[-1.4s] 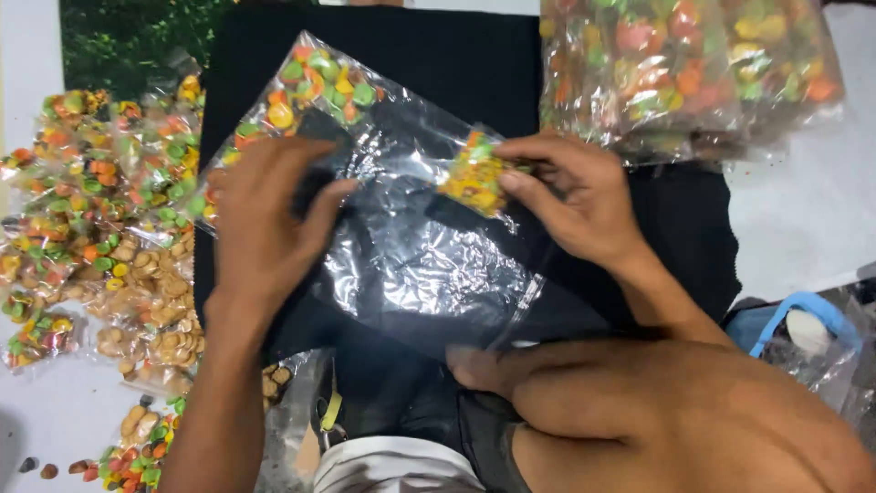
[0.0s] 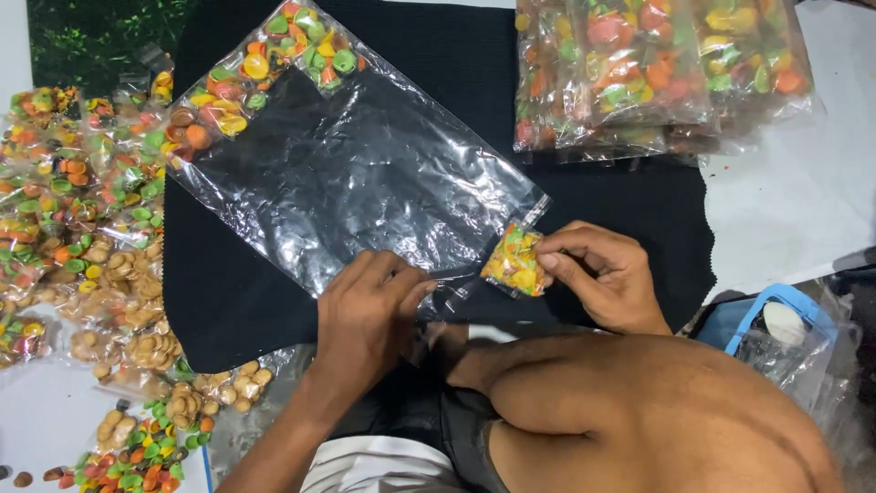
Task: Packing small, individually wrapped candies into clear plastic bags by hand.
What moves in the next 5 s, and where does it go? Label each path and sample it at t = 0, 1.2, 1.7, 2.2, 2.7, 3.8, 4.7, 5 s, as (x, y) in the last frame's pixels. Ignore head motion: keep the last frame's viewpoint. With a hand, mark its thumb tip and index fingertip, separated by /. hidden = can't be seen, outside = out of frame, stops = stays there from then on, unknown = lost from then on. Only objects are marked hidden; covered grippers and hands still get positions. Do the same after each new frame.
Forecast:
large clear plastic bag: (356, 164) (337, 188) (342, 194) (371, 184) (376, 182) (397, 166) (378, 175) (381, 176)
small packet of mostly yellow candies: (517, 260) (377, 201) (303, 149) (292, 131) (282, 110) (266, 101) (248, 116) (248, 116)
left hand: (438, 276)/(424, 287) (440, 282)/(441, 282) (455, 289)/(451, 287) (418, 342)/(393, 246) (410, 313)/(408, 269) (349, 170)/(313, 91) (101, 199)/(72, 152) (103, 182)/(105, 178)
right hand: (547, 256)/(534, 249) (440, 266)/(404, 233) (357, 232)/(328, 179) (354, 210)/(332, 160) (343, 186)/(321, 130) (389, 221)/(368, 166) (384, 220)/(361, 167) (383, 222)/(362, 172)

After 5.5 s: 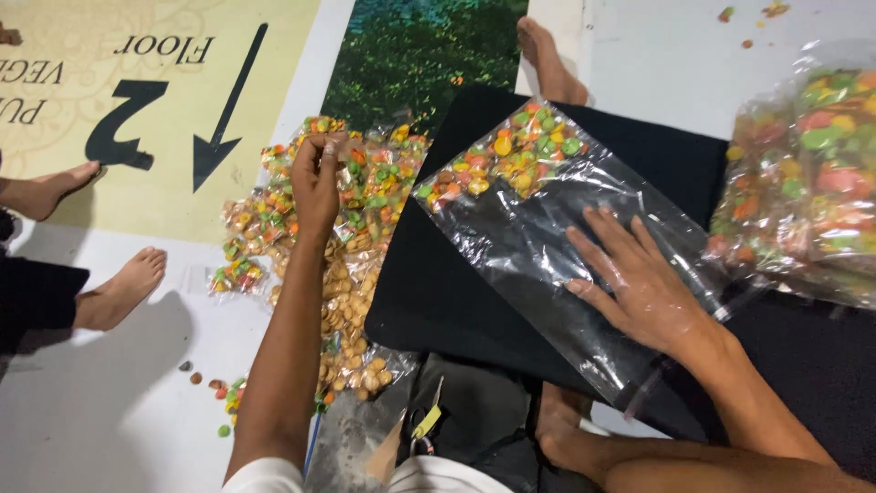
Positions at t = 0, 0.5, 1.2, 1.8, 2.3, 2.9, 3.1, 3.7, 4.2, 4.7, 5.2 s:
small packet of green and orange candies: (328, 148) (461, 201) (571, 211) (584, 190) (584, 178) (588, 195) (584, 200) (593, 209) (572, 202) (580, 195) (658, 210)
left hand: (328, 146)/(343, 149) (452, 147)/(456, 143) (549, 174)/(579, 169) (577, 193)/(569, 196) (582, 201)/(562, 201) (574, 200)/(566, 191) (580, 201)/(577, 189) (577, 191)/(586, 187) (579, 203)/(580, 171) (586, 217)/(584, 180) (590, 205)/(596, 174)
right hand: (573, 283)/(563, 230) (675, 308)/(658, 280) (588, 208)/(592, 201) (593, 204)/(594, 213) (587, 212)/(597, 216) (583, 213)/(593, 201) (584, 212)/(594, 194) (586, 218)/(595, 196) (597, 215)/(587, 207) (581, 215)/(595, 174) (662, 234)/(681, 186)

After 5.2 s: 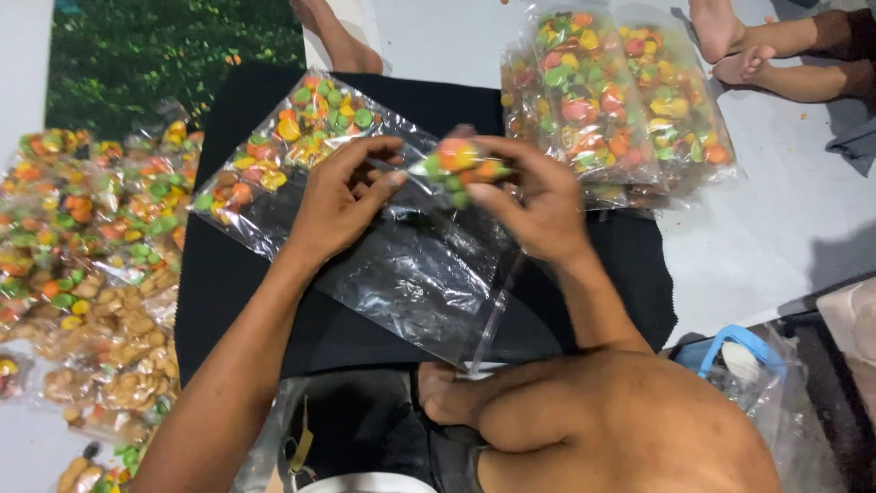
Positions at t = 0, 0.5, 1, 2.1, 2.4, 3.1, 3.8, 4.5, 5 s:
small packet of green and orange candies: (461, 167) (552, 269) (542, 288) (425, 282) (397, 273) (305, 228) (266, 204) hidden hidden
left hand: (402, 174)/(400, 140) (496, 321)/(462, 291) (474, 291)/(465, 294) (450, 360)/(455, 343) (440, 370)/(447, 346) (441, 374)/(451, 359) (438, 370)/(448, 367) (338, 208)/(303, 148) (344, 210)/(311, 152)
right hand: (471, 189)/(475, 139) (563, 288)/(570, 255) (557, 294)/(560, 269) (476, 305)/(460, 268) (452, 311)/(426, 271) (365, 273)/(334, 223) (321, 249)/(301, 201) (344, 229)/(333, 184) (358, 217)/(343, 168)

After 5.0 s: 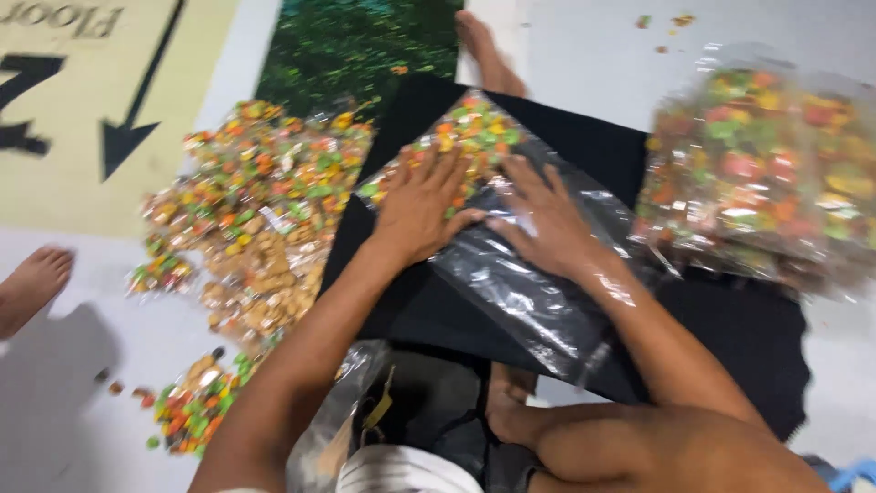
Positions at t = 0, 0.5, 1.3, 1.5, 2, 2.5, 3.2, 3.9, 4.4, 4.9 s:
small packet of multicolored candies: hidden hidden hidden hidden hidden (226, 189) (366, 134) (532, 202) (552, 199) (534, 191)
left hand: (482, 215)/(467, 160) (484, 206)/(468, 147) (421, 176)/(409, 132) (292, 192)/(285, 177) (240, 214)/(222, 183) (248, 208)/(244, 178) (351, 137)/(355, 111) (526, 217)/(531, 176) (527, 210)/(524, 190) (541, 220)/(540, 193)
right hand: (493, 224)/(492, 178) (644, 349)/(636, 310) (522, 261)/(518, 225) (519, 260)/(517, 224) (518, 254)/(517, 218) (519, 252)/(517, 217) (516, 253)/(513, 220) (545, 215)/(550, 194) (551, 213)/(566, 191) (544, 217)/(545, 199)

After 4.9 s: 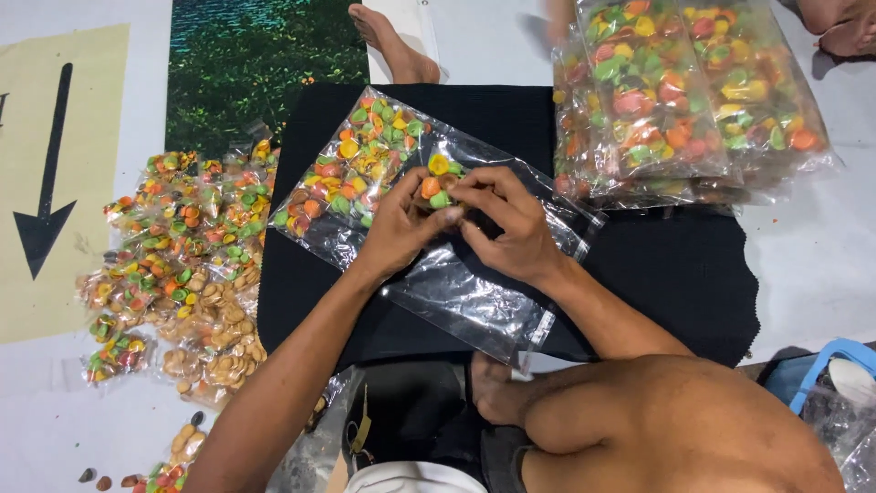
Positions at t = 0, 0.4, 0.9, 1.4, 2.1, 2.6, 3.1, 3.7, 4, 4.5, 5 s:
large clear plastic bag: (431, 223) (431, 223) (431, 223) (435, 212) (434, 219) (430, 220) (413, 214) (386, 225) (380, 225) (399, 233) (400, 236)
small packet of multicolored candies: (439, 183) (452, 185) (527, 196) (594, 268) (583, 263) (587, 264) (546, 297) (450, 258) (433, 242) (345, 254) (332, 246)
left hand: (457, 210)/(451, 182) (448, 212)/(454, 182) (478, 278)/(482, 258) (453, 280)/(464, 328) (537, 322)/(522, 298) (524, 307)/(503, 311) (500, 297)/(492, 304) (489, 308)/(484, 313) (485, 309)/(480, 317) (495, 323)/(485, 321) (488, 325)/(478, 326)
right hand: (454, 208)/(448, 190) (459, 201)/(466, 152) (533, 210)/(553, 176) (597, 269)/(604, 249) (590, 266)/(595, 248) (594, 266)/(599, 246) (570, 309)/(556, 279) (476, 258)/(462, 241) (464, 249)/(453, 223) (375, 265)/(360, 250) (385, 265)/(360, 251)

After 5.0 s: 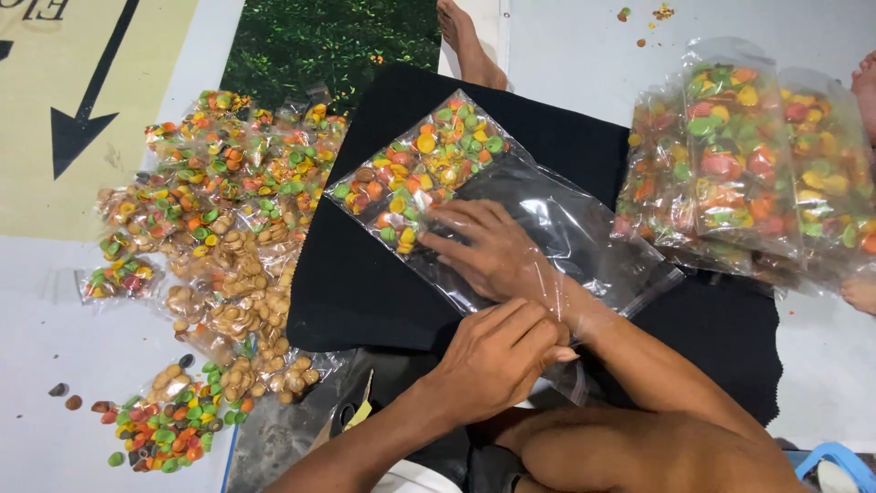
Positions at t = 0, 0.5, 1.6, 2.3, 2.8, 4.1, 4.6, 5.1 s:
large clear plastic bag: (500, 236) (501, 228) (499, 243) (500, 245) (534, 233) (534, 233) (534, 233) (527, 249)
small packet of multicolored candies: (398, 226) (387, 217) hidden hidden hidden (438, 221) stops
left hand: (569, 347)/(556, 345) (581, 359)/(569, 347) (445, 219)/(443, 174) (463, 202)/(454, 156) (442, 194)/(435, 163) (240, 276)/(227, 268) (214, 210)/(176, 193) (513, 344)/(520, 269)
right hand: (444, 259)/(425, 238) (431, 263)/(404, 229) (462, 232)/(458, 186) (482, 260)/(475, 201) (541, 313)/(531, 254) (520, 225)/(517, 182) (499, 227)/(497, 184) (591, 209)/(576, 183)

